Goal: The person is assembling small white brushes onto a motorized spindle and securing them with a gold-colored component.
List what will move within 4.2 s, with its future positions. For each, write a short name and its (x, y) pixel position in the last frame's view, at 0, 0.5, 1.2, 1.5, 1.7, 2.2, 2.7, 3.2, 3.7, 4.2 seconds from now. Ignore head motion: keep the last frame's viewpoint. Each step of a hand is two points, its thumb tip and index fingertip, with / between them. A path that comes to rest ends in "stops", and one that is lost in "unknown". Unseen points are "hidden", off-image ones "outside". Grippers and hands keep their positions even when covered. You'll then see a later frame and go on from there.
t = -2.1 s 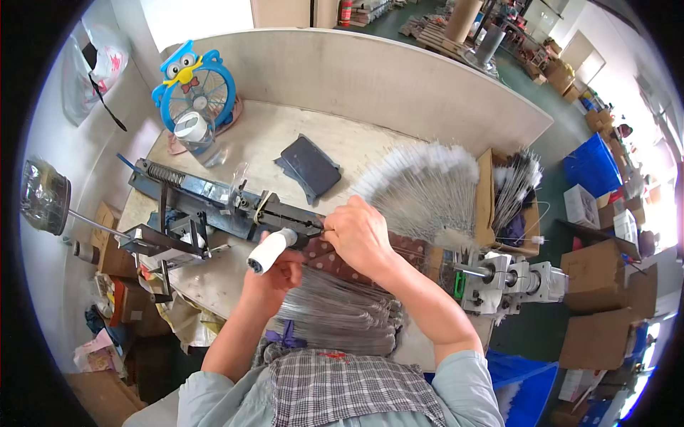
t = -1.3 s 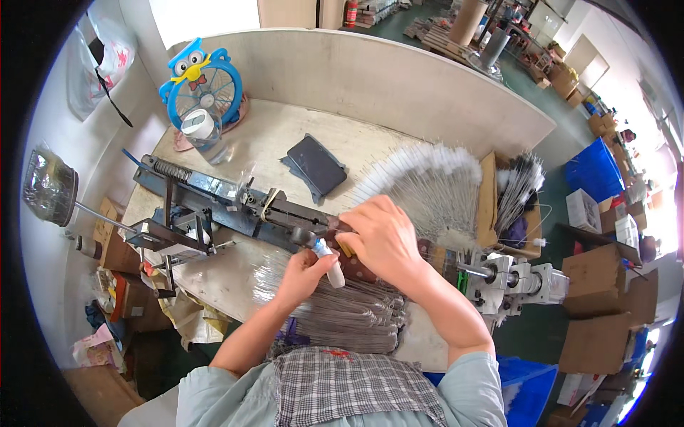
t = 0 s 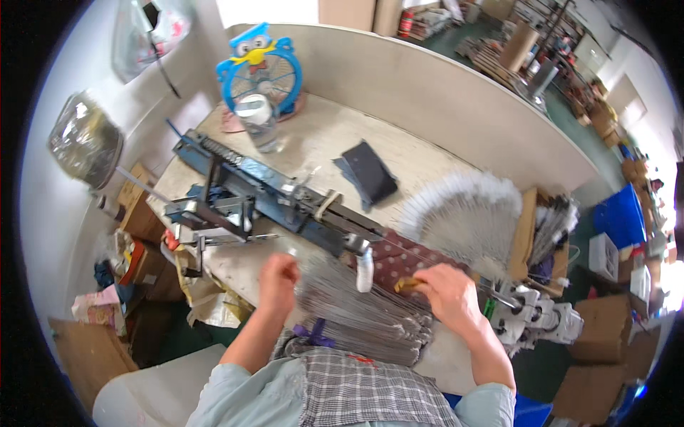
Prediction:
small gold comb tool: (407, 284) (437, 266) (404, 244) (399, 251) (400, 250) hidden hidden hidden hidden hidden
white bristle tuft: (292, 252) (417, 256) (391, 244) (390, 246) (391, 245) (385, 243) (392, 244) (396, 247) (394, 246) (398, 251)
left hand: (285, 255)/(288, 259) (414, 264)/(419, 265) (389, 251)/(396, 255) (379, 242)/(399, 254) (369, 240)/(390, 244) (385, 249)/(386, 247) (390, 250)/(394, 245) (388, 252)/(393, 249) (385, 249)/(389, 245) (358, 242)/(384, 245)
right hand: (419, 287)/(421, 276) (447, 271)/(449, 261) (409, 246)/(412, 244) (406, 249)/(406, 245) (399, 254)/(407, 240) (401, 260)/(402, 247) (407, 262)/(407, 246) (406, 262)/(411, 247) (402, 259)/(407, 244) (413, 268)/(416, 262)

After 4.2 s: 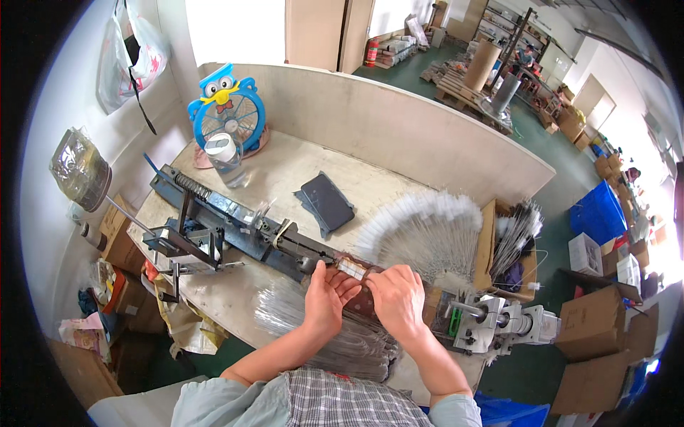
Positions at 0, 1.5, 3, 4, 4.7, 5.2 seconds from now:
white clamp lever handle: (340, 290) (340, 290) (340, 290) (332, 293) (324, 290) (324, 290)
small gold comb tool: hidden (353, 275) (353, 275) hidden (350, 289) (354, 296)
wire brush stem: (356, 267) (356, 267) (428, 290) hidden hidden hidden
wire brush stem: hidden hidden (383, 265) hidden (371, 272) (371, 272)
left hand: (318, 264)/(344, 266) (253, 290)/(260, 282) (413, 291)/(420, 275) (335, 292)/(322, 293) (272, 269)/(272, 270) (225, 268)/(231, 272)
right hand: (371, 284)/(373, 279) (402, 319)/(401, 314) (437, 291)/(436, 290) (348, 265)/(347, 259) (352, 295)/(356, 288) (365, 301)/(362, 290)

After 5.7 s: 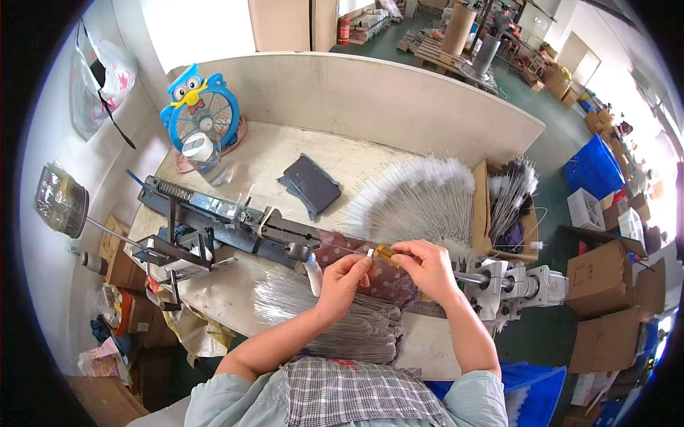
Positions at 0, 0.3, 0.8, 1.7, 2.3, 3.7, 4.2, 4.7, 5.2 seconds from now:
small gold comb tool: (387, 255) (393, 256) (361, 237) (343, 249) hidden hidden (345, 257) stops
white bristle tuft: (370, 253) (382, 256) (339, 242) (336, 245) (339, 248) (347, 248) stops
black cutter crank handle: (171, 306) (171, 306) (171, 306) (171, 306) (171, 306) (171, 306) (171, 306) (156, 288) (172, 305)
left hand: (366, 260)/(374, 264) (380, 262)/(386, 264) (335, 251)/(344, 254) (323, 248)/(333, 246) (336, 252)/(337, 248) (300, 250)/(336, 246) (289, 266)/(296, 258) (149, 289)/(162, 289) (322, 273)/(323, 268)
right hand: (397, 258)/(397, 248) (405, 260)/(403, 251) (373, 241)/(376, 236) (343, 251)/(347, 236) (354, 258)/(350, 244) (369, 267)/(370, 259) (392, 294)/(390, 287) (397, 308)/(398, 301) (407, 310)/(399, 301)

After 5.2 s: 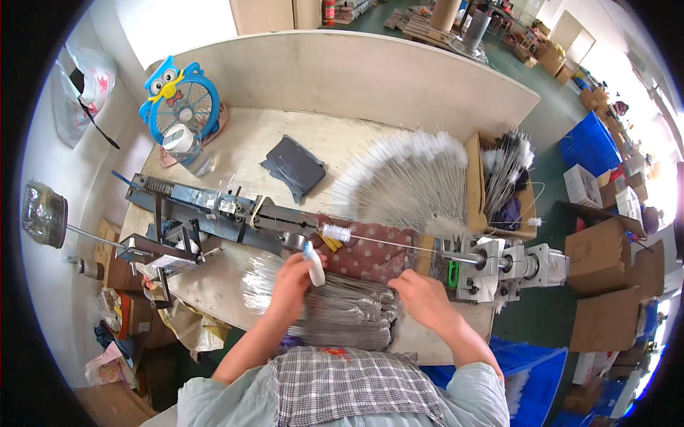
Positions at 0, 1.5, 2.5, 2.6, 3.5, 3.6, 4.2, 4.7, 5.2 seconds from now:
white clamp lever handle: (314, 265) (259, 252) (307, 261) (300, 255) (309, 264) stops
small gold comb tool: (331, 241) (331, 241) (331, 241) (327, 239) (342, 258) (359, 237) (360, 242) (334, 235) (334, 235)
wire brush stem: hidden (404, 248) (374, 239) stops
white bristle tuft: hidden hidden hidden hidden hidden (260, 258) (332, 230) (319, 230) (316, 230)
left hand: (309, 259)/(310, 254) (321, 278)/(318, 272) (322, 258)/(321, 252) (318, 265)/(312, 263) (212, 259)/(216, 261) (259, 266)/(264, 268) (331, 238)/(337, 241) (314, 234)/(325, 241) (301, 232)/(320, 232)
right hand: (400, 294)/(392, 285) (322, 238)/(328, 233) (347, 259)/(348, 254) (332, 254)/(336, 249) (357, 259)/(348, 247) (370, 240)/(366, 228) (375, 244)/(372, 233) (338, 228)/(337, 226) (325, 241)/(327, 220)

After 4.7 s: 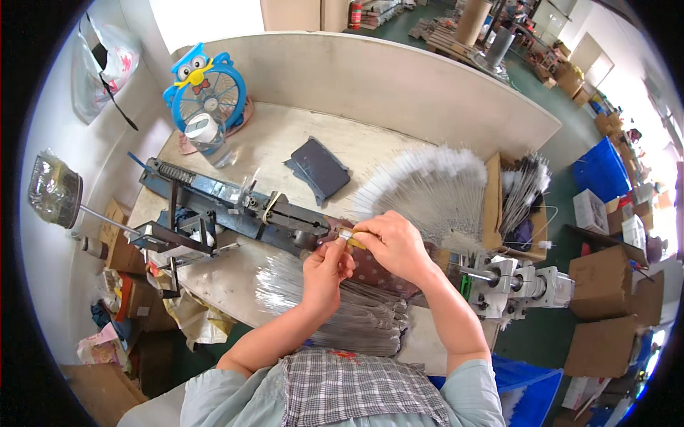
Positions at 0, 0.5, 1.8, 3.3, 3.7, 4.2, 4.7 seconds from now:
white clamp lever handle: (329, 268) (329, 268) (329, 268) (329, 268) (329, 268) (334, 270) (291, 255)
wire brush stem: (392, 249) (392, 249) (392, 249) (392, 249) (392, 249) (392, 249) (403, 267)
white bristle tuft: (344, 236) (342, 236) (348, 239) (361, 240) (361, 240) (361, 240) (367, 263)
black cutter crank handle: (171, 292) (171, 292) (171, 292) (171, 292) (158, 272) (172, 293) (172, 293)
left hand: (337, 239)/(346, 247) (324, 236)/(343, 237) (350, 244)/(350, 247) (244, 257)/(248, 252) (153, 271)/(165, 273) (335, 270)/(336, 263) (278, 246)/(309, 266)
right hand: (362, 235)/(361, 233) (348, 247)/(352, 227) (365, 252)/(365, 235) (392, 301)/(392, 293) (408, 302)/(403, 296) (412, 302)/(406, 292) (465, 295)/(462, 284)

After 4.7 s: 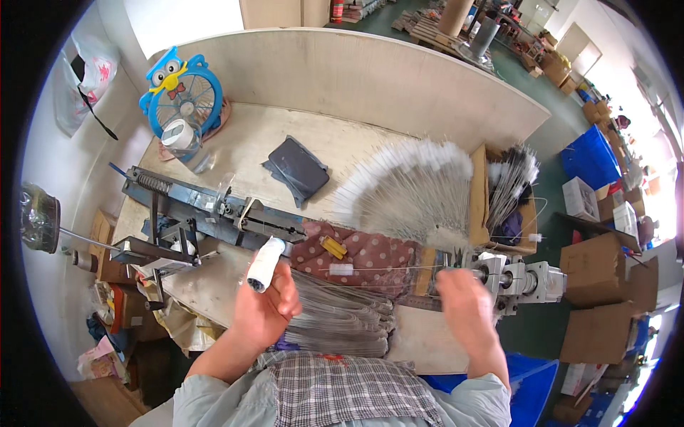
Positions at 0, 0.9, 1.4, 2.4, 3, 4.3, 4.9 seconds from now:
white clamp lever handle: (265, 264) (261, 259) (261, 259) (305, 268) (299, 271) (299, 271) hidden
small gold comb tool: (333, 248) (333, 248) (333, 248) (333, 248) (330, 265) (371, 262) (334, 238)
wire brush stem: hidden (367, 206) (329, 249) (372, 250) (372, 250) (372, 250) hidden
white bristle tuft: (341, 269) (358, 252) hidden hidden hidden hidden hidden
white bristle tuft: hidden hidden hidden hidden hidden (360, 244) (324, 239)
left hand: (252, 254)/(285, 273) (411, 246)/(409, 243) (337, 297)/(339, 288) (319, 271)/(315, 269) (198, 264)/(208, 266) (353, 252)/(360, 253) (321, 245)/(332, 249)
right hand: (448, 293)/(445, 282) (442, 241)/(442, 237) (359, 257)/(362, 253) (344, 273)/(340, 262) (336, 270)/(337, 261) (380, 266)/(379, 253) (339, 240)/(342, 235)

